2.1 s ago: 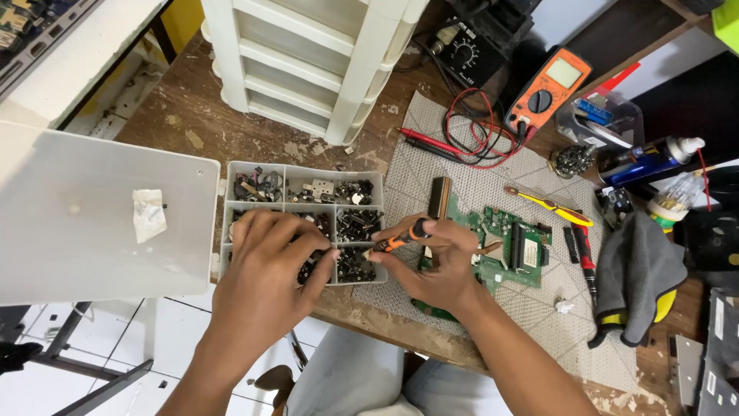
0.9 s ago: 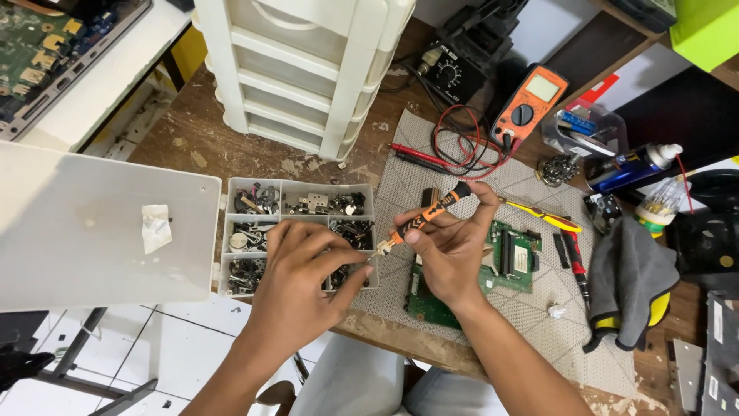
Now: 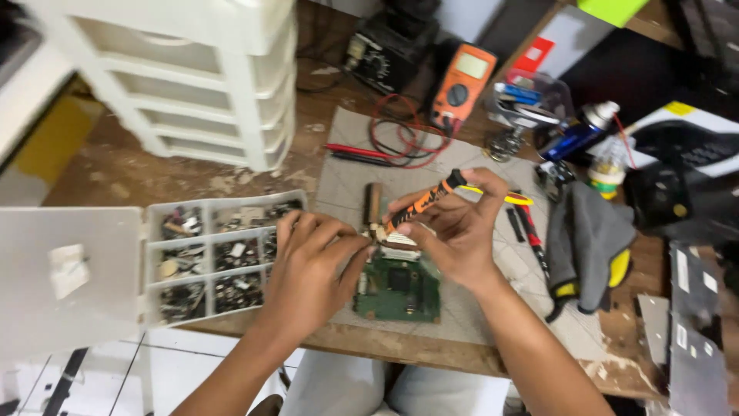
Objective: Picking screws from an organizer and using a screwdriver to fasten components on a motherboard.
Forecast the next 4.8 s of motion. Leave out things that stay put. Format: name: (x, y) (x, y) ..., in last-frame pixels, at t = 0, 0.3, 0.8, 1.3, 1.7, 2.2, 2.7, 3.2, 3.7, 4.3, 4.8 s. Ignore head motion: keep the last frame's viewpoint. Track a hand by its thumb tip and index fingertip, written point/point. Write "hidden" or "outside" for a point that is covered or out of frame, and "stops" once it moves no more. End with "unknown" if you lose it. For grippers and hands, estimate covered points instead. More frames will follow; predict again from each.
orange and black screwdriver: (420, 203) (475, 186) (463, 191) (461, 192) (458, 191) (455, 195) (450, 199) (460, 195) (455, 201) stops
clear plastic screw organizer box: (224, 259) (233, 256) (226, 245) (232, 240) stops
left hand: (367, 244)/(366, 246) (421, 222)/(420, 223) (401, 213)/(409, 206) (388, 215)/(401, 210) (395, 214)/(406, 217) (395, 217)/(402, 224) stops
right hand: (404, 230)/(466, 174) (454, 204)/(518, 157) (444, 211)/(485, 172) (436, 206)/(474, 172) (434, 205)/(471, 172) (441, 212)/(472, 184) (438, 215)/(469, 192) (445, 211)/(480, 186) (440, 217)/(474, 194) (431, 216)/(470, 194) (436, 213)/(474, 190)

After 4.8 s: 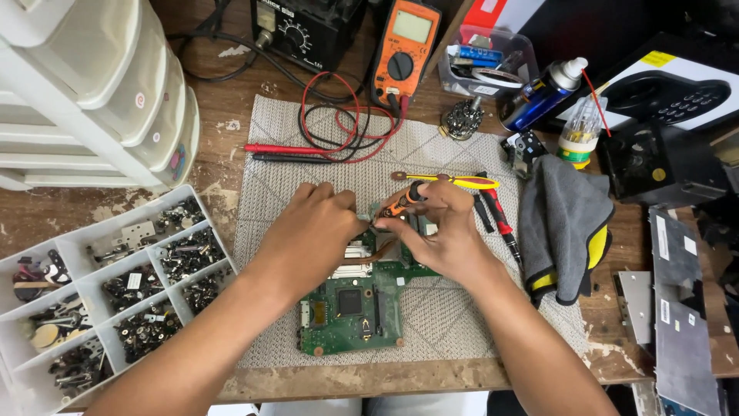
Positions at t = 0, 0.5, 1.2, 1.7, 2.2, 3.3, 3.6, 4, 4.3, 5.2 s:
orange and black screwdriver: (400, 203) (398, 203) (399, 204) (398, 205) (398, 206) (395, 206) (396, 205) (415, 193) (430, 190) (319, 242)
left hand: (336, 228)/(348, 241) (336, 227)/(347, 240) (333, 232)/(347, 239) (336, 230)/(349, 239) (334, 229)/(344, 242) (337, 229)/(350, 239) (337, 231)/(348, 240) (347, 231)/(351, 235) (366, 235)/(367, 223) (126, 317)/(133, 313)
right hand: (383, 220)/(422, 191) (387, 222)/(422, 194) (383, 221)/(415, 195) (381, 222)/(416, 196) (383, 220)/(421, 196) (387, 224)/(412, 198) (377, 231)/(412, 190) (393, 214)/(445, 168) (401, 211)/(468, 164) (300, 264)/(368, 203)

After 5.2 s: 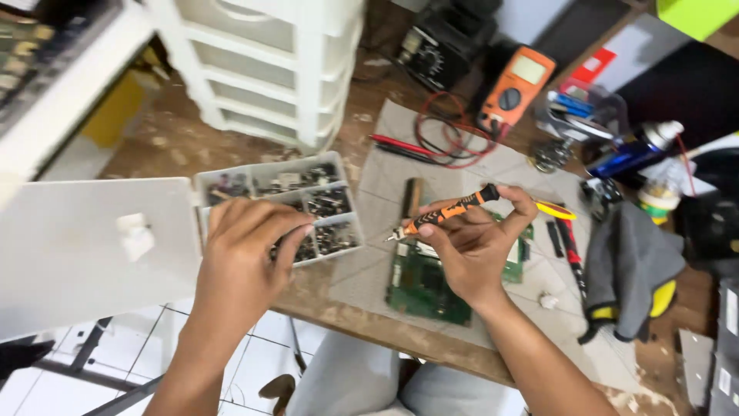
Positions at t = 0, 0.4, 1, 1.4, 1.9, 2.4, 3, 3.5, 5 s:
orange and black screwdriver: (446, 213) (374, 197) (371, 195) (372, 198) (366, 200) (360, 206) (379, 198) (393, 191) (396, 190)
left hand: (305, 229)/(311, 227) (290, 255)/(287, 237) (318, 242)/(333, 226) (327, 247)/(334, 225) (324, 248)/(336, 222) (322, 250)/(326, 226) (325, 235)/(324, 229) (331, 240)/(331, 229) (330, 238)/(335, 229)
right hand: (424, 227)/(495, 190) (359, 216)/(403, 187) (358, 213)/(394, 185) (362, 215)/(394, 193) (357, 218)/(386, 194) (346, 223)/(376, 196) (362, 215)/(409, 186) (374, 205)/(427, 175) (382, 196)/(429, 171)

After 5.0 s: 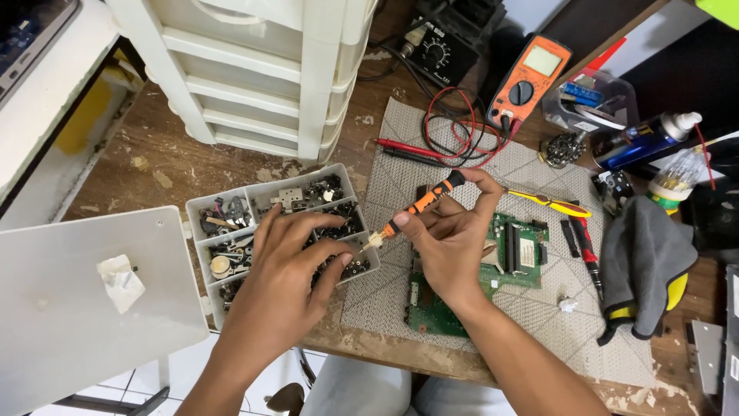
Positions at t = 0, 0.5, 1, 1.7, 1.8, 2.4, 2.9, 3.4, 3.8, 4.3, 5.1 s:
orange and black screwdriver: (417, 207) (412, 221) (413, 222) (398, 231) (396, 231) (385, 232) (413, 212) (401, 225) (386, 232) (378, 235) (411, 210)
left hand: (348, 265)/(353, 254) (341, 281)/(342, 270) (335, 282)/(347, 261) (337, 282)/(343, 254) (339, 284)/(345, 257) (328, 267)/(334, 248) (352, 271)/(345, 253) (340, 261)/(344, 252) (339, 259)/(338, 245) (338, 259)/(340, 241) (355, 275)/(351, 258)
right hand: (402, 214)/(454, 185) (386, 238)/(447, 208) (388, 238)/(446, 214) (380, 244)/(426, 224) (378, 246)/(425, 228) (367, 246)/(410, 226) (401, 226)/(455, 191) (385, 239)/(440, 214) (368, 251)/(414, 224) (364, 251)/(407, 223) (402, 222)/(448, 187)

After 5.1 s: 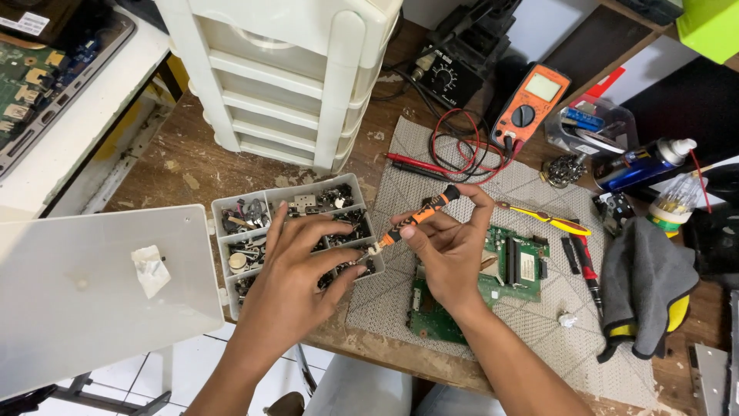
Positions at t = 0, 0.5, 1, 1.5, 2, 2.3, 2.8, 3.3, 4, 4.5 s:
orange and black screwdriver: (416, 217) (418, 216) (417, 217) (418, 218) (435, 218) (466, 215) (562, 197) (583, 212) (537, 226) (537, 224)
left hand: (362, 275)/(359, 259) (362, 275)/(360, 259) (364, 276)/(359, 262) (360, 271)/(364, 261) (379, 265)/(388, 260) (420, 258)/(429, 257) (503, 246)/(517, 216) (518, 216)/(531, 214) (462, 239)/(459, 245) (465, 239)/(465, 246)
right hand: (407, 228)/(451, 198) (410, 224)/(450, 195) (408, 228)/(451, 196) (410, 228)/(452, 199) (431, 230)/(476, 190) (470, 219)/(511, 196) (563, 197)/(619, 185) (559, 222)/(634, 188) (516, 236)/(571, 206) (514, 235)/(567, 206)

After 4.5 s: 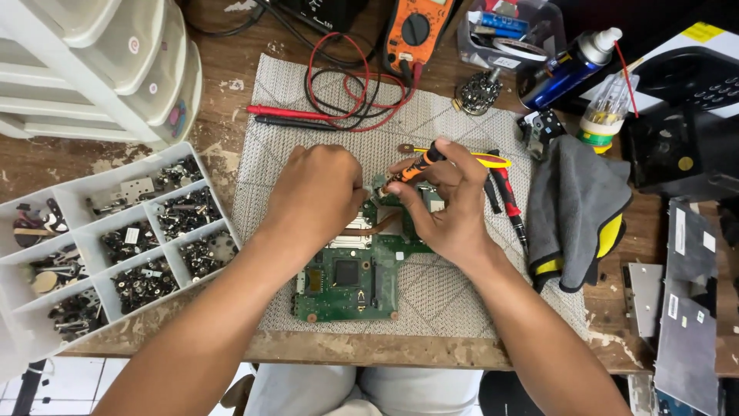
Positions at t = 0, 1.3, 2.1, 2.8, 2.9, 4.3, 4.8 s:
orange and black screwdriver: (413, 169) (396, 179) (401, 175) stops
left hand: (351, 198)/(353, 206) (350, 195)/(361, 200) (354, 192)/(364, 195) (359, 195)/(364, 194) (357, 195)/(364, 193) (352, 200)/(362, 204) (359, 194)/(365, 193)
right hand: (395, 186)/(440, 141) (392, 197)/(414, 160) (386, 193)/(421, 164) stops

